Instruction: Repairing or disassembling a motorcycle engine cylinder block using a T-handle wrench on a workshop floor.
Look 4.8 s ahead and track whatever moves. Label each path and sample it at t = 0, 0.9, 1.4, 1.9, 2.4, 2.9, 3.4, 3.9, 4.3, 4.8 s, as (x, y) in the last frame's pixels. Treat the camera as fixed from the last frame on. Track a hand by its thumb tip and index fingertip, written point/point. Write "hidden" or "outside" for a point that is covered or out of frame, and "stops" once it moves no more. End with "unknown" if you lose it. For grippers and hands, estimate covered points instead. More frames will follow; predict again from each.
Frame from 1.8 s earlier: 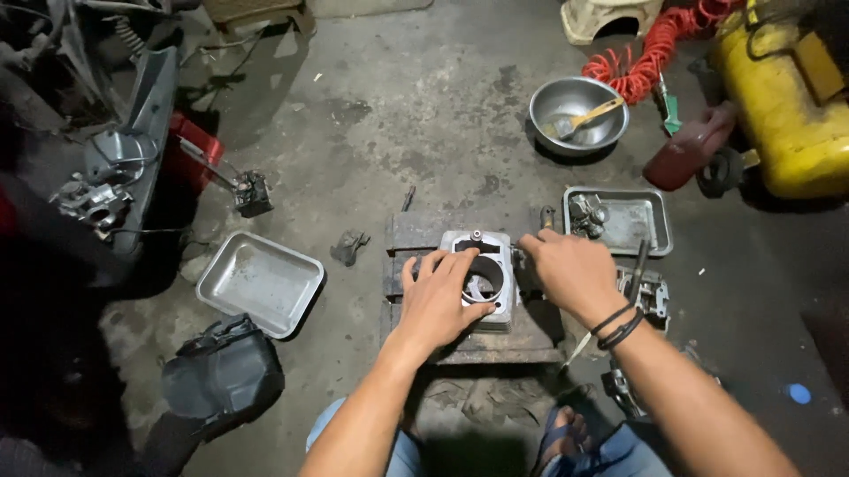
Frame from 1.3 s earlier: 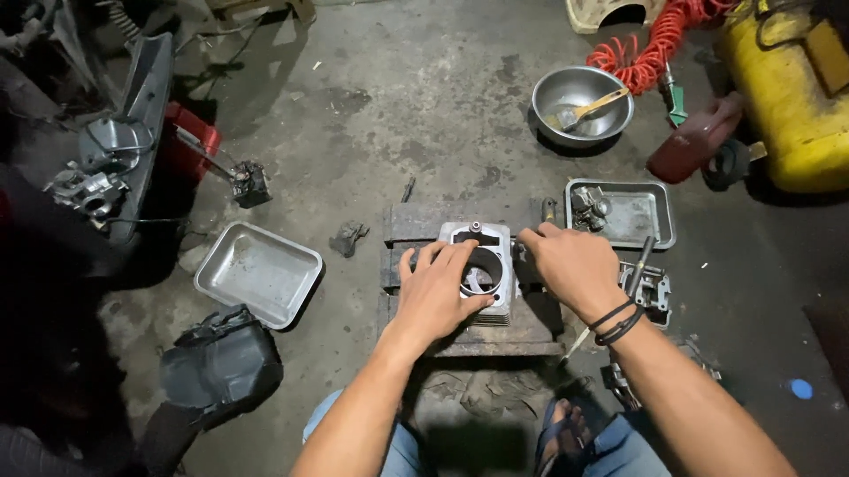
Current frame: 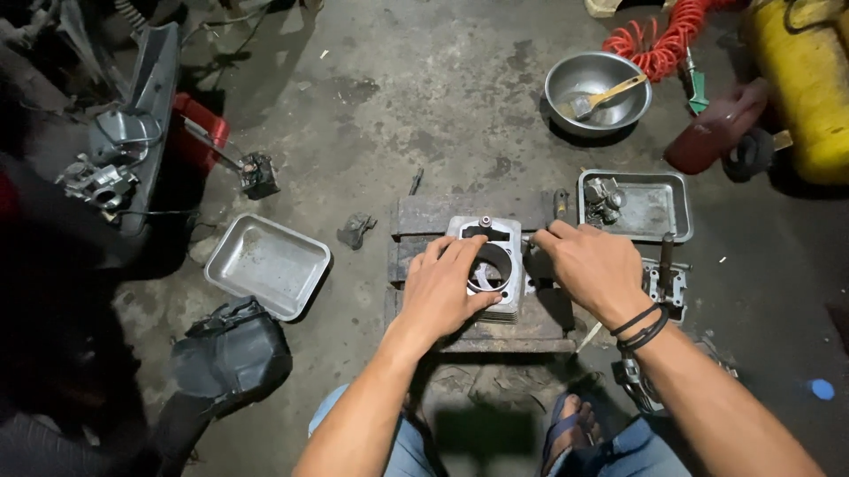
T-handle wrench: (653, 265) (639, 223) (639, 216) (631, 207) (640, 212) (643, 214) (653, 209) (646, 223) (643, 216) (648, 225)
right hand: (562, 243)/(552, 248) (540, 234)/(536, 234) (536, 234)/(538, 237) (532, 237)/(541, 237) (536, 236)/(548, 237) (536, 238)/(549, 242) (561, 244)/(561, 244) (541, 238)/(551, 239) (547, 232)/(548, 236) (552, 240)/(550, 242)

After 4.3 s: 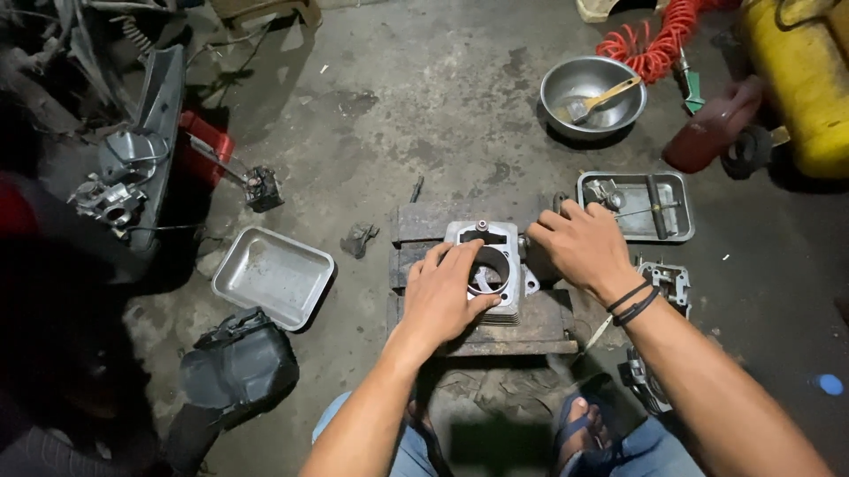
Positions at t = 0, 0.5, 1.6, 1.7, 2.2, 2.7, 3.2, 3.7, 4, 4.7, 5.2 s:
T-handle wrench: (637, 212) (642, 220) (641, 268) (637, 274) (637, 272) (640, 269) (628, 280) (631, 291) (652, 298) hidden hidden
left hand: (495, 301)/(480, 242) (496, 302)/(482, 241) (449, 272)/(431, 267) (456, 289)/(438, 266) (453, 296)/(439, 267) stops
right hand: (543, 231)/(544, 235) (548, 239)/(547, 241) (541, 275)/(547, 272) (538, 292)/(542, 287) (538, 289)/(543, 285) (539, 285)/(544, 285) (531, 302)/(537, 300) (529, 302)/(532, 298) (545, 310)/(549, 308) (540, 299)/(539, 293) (538, 297)/(536, 294)

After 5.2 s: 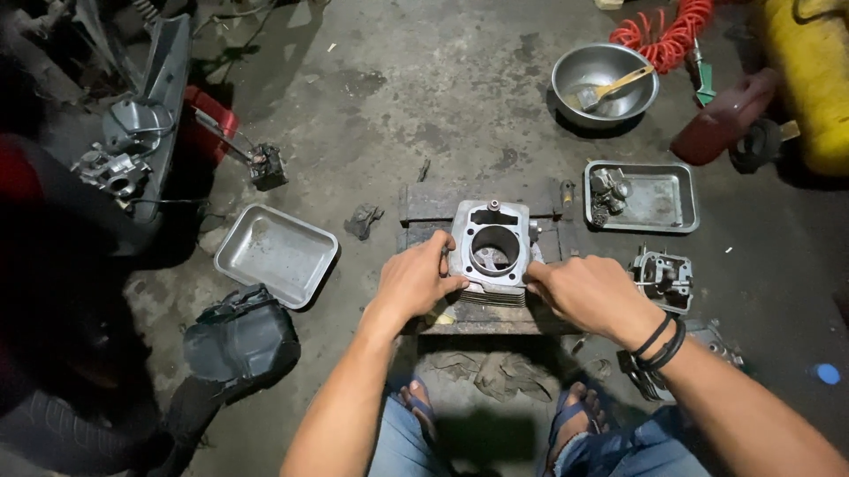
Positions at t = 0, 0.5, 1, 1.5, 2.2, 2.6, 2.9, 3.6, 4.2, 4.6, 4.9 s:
right hand: (544, 283)/(542, 280) (549, 287)/(538, 281) (552, 285)/(535, 275) (545, 275)/(545, 279) (540, 279)/(537, 275) (539, 275)/(536, 276) (542, 286)/(538, 279) (535, 288)/(532, 281) (532, 293)/(523, 280) (520, 289)/(514, 281) (533, 286)/(518, 274)

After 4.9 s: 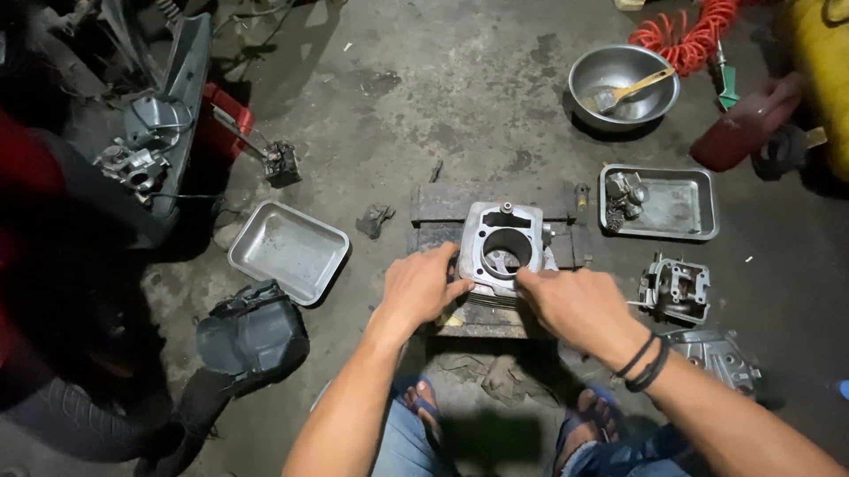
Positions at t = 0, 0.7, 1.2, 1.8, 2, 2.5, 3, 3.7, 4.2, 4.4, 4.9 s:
silver finned engine cylinder block: (501, 253) (500, 252) (500, 253) (501, 253) (500, 253) (499, 252) (500, 256) (496, 253) (497, 251) (504, 252) (456, 238)
T-handle wrench: (638, 303) (643, 300) (642, 299) (637, 306) (632, 307) (621, 315) (693, 304) (701, 288) (705, 287) (722, 294) (704, 296)
left hand: (464, 284)/(453, 253) (464, 284)/(452, 251) (464, 281)/(453, 251) (463, 282)/(450, 253) (462, 282)/(451, 252) (463, 283)/(450, 252) (443, 262)/(447, 252) (473, 261)/(467, 229) (530, 252)/(507, 227) (510, 241)/(490, 222) (413, 225)/(423, 214)
right hand: (542, 292)/(528, 279) (539, 288)/(532, 271) (543, 290)/(534, 279) (538, 291)/(526, 278) (530, 290)/(526, 284) (530, 292)/(521, 286) (570, 268)/(576, 272) (606, 238)/(617, 258) (597, 233)/(608, 256) (615, 237)/(615, 254) (602, 228)/(604, 231)

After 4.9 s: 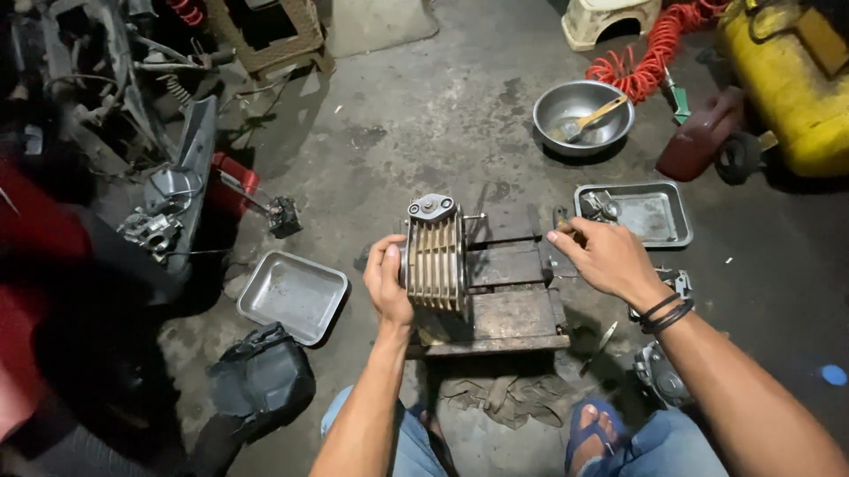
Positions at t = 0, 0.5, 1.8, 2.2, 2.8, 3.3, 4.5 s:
silver finned engine cylinder block: (435, 258) (439, 285) (445, 279) (443, 277) (418, 255) (429, 254) (453, 252)
T-handle wrench: (655, 285) (576, 237) (555, 330) (565, 339) (518, 321) hidden (539, 311)
left hand: (395, 249)/(404, 240) (384, 265)/(408, 249) (381, 265)/(404, 249) (372, 265)/(399, 248) (362, 275)/(387, 258) (350, 316)/(374, 300) (346, 315)/(369, 300)
right hand: (559, 235)/(564, 239) (545, 227)/(531, 203) (497, 276)/(494, 292) (502, 281)/(491, 286) (482, 340)/(455, 285) (500, 319)/(480, 273) (497, 300)/(491, 269)

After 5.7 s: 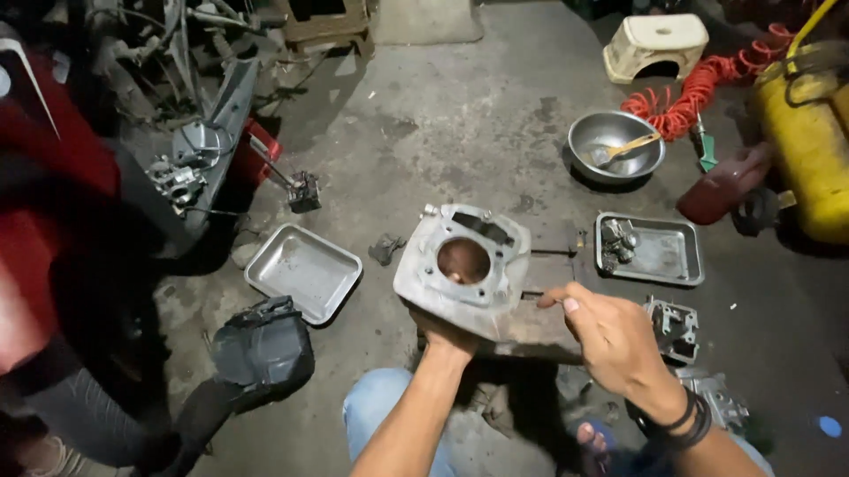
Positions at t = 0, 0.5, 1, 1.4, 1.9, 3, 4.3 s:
silver finned engine cylinder block: (463, 269) (460, 291) stops
T-handle wrench: (535, 295) (553, 292) (660, 325) (666, 317) (667, 317) (674, 327) (671, 337)
right hand: (573, 302)/(546, 307) (574, 298)/(573, 298) (552, 297)/(551, 282) (550, 296)/(545, 273) (550, 303)/(540, 285) (549, 323)/(540, 302) (550, 321)/(541, 301)

